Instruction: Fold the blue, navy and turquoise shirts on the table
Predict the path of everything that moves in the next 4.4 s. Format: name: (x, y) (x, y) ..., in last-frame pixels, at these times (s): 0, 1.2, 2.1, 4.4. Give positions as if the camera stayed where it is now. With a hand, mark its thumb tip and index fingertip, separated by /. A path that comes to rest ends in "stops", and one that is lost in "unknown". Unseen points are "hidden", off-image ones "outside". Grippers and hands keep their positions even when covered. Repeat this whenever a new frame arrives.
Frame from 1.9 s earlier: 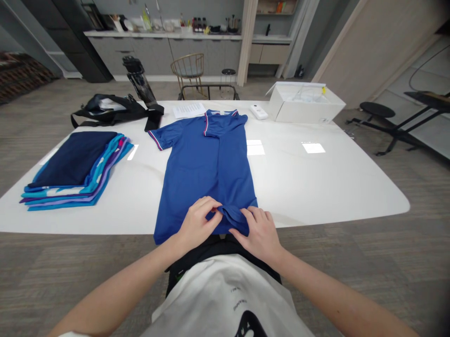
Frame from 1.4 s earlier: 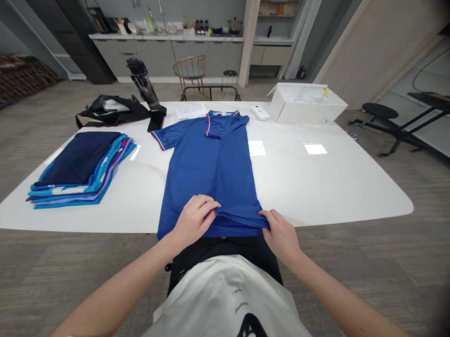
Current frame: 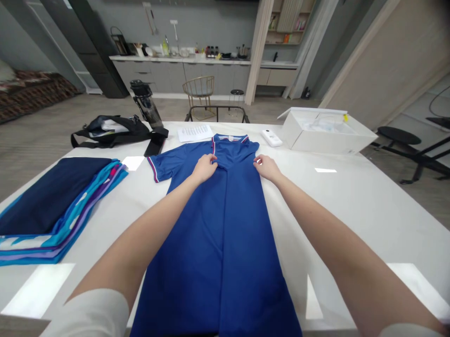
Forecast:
royal blue shirt with striped trim: (218, 229) (214, 210) (207, 204) (233, 202)
left hand: (216, 165)/(217, 161) (184, 149)/(185, 146) (166, 159)/(159, 159) (214, 136)/(212, 137)
right hand: (255, 164)/(254, 163) (219, 146)/(218, 147) (190, 142)/(189, 143) (251, 144)/(251, 143)

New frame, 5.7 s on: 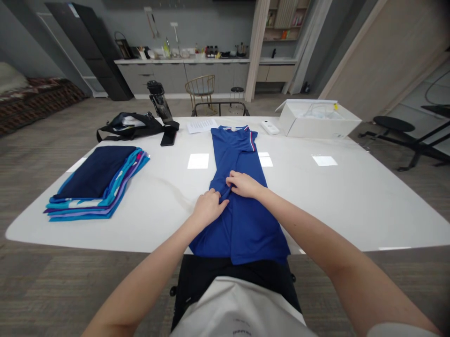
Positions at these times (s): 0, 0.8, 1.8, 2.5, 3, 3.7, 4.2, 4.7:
left hand: (227, 201)/(222, 202) (224, 232)/(226, 230) (222, 250)/(229, 242) (230, 263)/(232, 250) (219, 247)/(223, 241) (212, 261)/(221, 258) (208, 260)/(229, 255) (213, 258)/(225, 257)
right hand: (233, 187)/(229, 188) (240, 209)/(237, 207) (260, 241)/(251, 238) (248, 264)/(253, 256) (247, 258)/(247, 250) (263, 261)/(258, 263) (265, 265)/(263, 269) (266, 268)/(263, 267)

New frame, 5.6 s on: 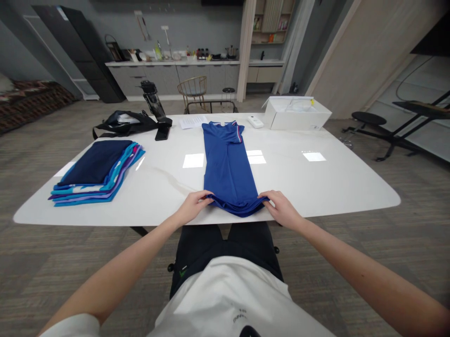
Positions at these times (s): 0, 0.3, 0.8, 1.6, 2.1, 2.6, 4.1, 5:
royal blue shirt with striped trim: (229, 168) (228, 159) (226, 155) (227, 155) (226, 153) (226, 153) (226, 146) (225, 139)
left hand: (212, 198)/(216, 198) (211, 171)/(212, 176) (215, 174)/(215, 167) (213, 166)/(209, 167) (211, 156)/(206, 156) (213, 156)/(210, 157) (211, 117)/(211, 121) (211, 112)/(209, 110)
right hand: (263, 200)/(257, 199) (255, 173)/(252, 175) (246, 171)/(248, 175) (249, 166)/(252, 167) (247, 157)/(247, 158) (245, 161)/(246, 158) (236, 118)/(237, 117) (237, 114)/(237, 115)

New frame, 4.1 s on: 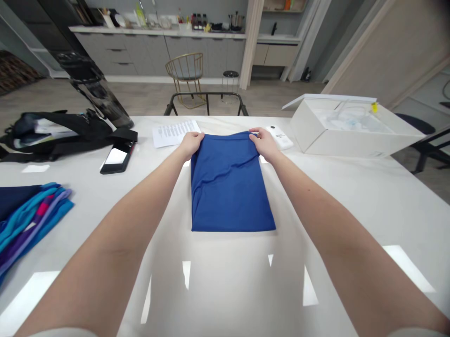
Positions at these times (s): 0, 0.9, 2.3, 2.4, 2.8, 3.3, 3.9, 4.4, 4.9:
royal blue shirt with striped trim: (229, 183) (229, 171) (229, 195) (229, 195) (227, 191) (227, 189) (228, 192) (228, 184) (228, 186)
left hand: (205, 132)/(205, 139) (204, 123)/(201, 119) (206, 222)/(193, 229) (204, 221)/(193, 230) (197, 213)/(195, 212) (205, 219)/(205, 221) (205, 232)/(208, 234) (199, 157)/(197, 153) (199, 145)/(198, 147)
right hand: (249, 135)/(250, 132) (250, 129)/(251, 128) (261, 217)/(275, 224) (260, 218)/(279, 226) (259, 204)/(261, 201) (258, 208)/(257, 206) (264, 215)/(265, 217) (257, 152)/(257, 152) (252, 148)/(253, 148)

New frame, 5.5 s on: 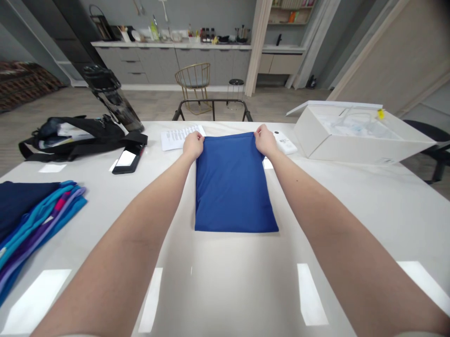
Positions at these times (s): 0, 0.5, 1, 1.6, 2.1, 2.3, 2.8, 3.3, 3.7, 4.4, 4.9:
royal blue shirt with striped trim: (232, 183) (232, 186) (232, 185) (230, 183) (230, 183) (230, 183) (232, 188) (242, 249) (241, 234) (244, 237) (344, 268)
left hand: (202, 138)/(202, 140) (207, 139)/(204, 132) (225, 171)/(225, 159) (230, 189)/(228, 175) (227, 208)/(221, 186) (231, 225)/(230, 203) (197, 233)/(202, 227) (205, 333)/(206, 325) (205, 210)/(200, 194) (228, 183)/(224, 181) (331, 202)/(321, 197)
right hand: (255, 134)/(255, 134) (253, 139)/(254, 137) (237, 164)/(236, 156) (233, 190)/(232, 176) (239, 208)/(244, 188) (236, 226)/(236, 203) (282, 235)/(273, 225) (321, 329)/(304, 319) (280, 216)/(282, 205) (272, 190)/(275, 193) (386, 218)/(385, 219)

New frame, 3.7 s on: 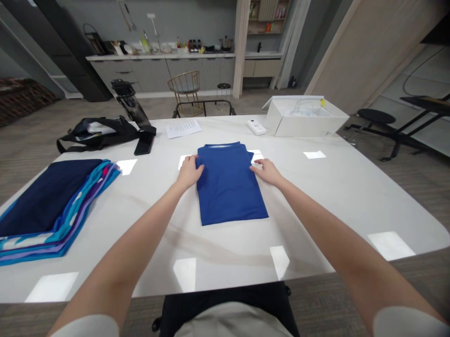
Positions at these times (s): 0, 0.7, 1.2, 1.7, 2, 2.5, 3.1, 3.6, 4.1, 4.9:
royal blue shirt with striped trim: (229, 184) (232, 190) (298, 200) (342, 189) (332, 179) (342, 175) stops
navy shirt: (49, 196) (49, 196) (49, 196) (49, 196) (49, 196) (49, 196) (49, 196) (49, 196) (87, 186) (155, 181)
left hand: (203, 165)/(199, 158) (218, 153)/(216, 154) (284, 157)/(280, 156) (312, 153)/(311, 152) (306, 149)/(301, 145) (326, 170)/(333, 160) (302, 203)/(305, 203) (171, 191)/(176, 189) (59, 203)/(59, 201) (159, 184)/(157, 177)
right hand: (251, 167)/(254, 163) (248, 156)/(251, 159) (319, 164)/(320, 167) (358, 150)/(356, 151) (347, 153)/(356, 149) (339, 164)/(340, 157) (321, 186)/(317, 185) (183, 186)/(181, 184) (85, 193)/(81, 193) (192, 175)/(187, 174)

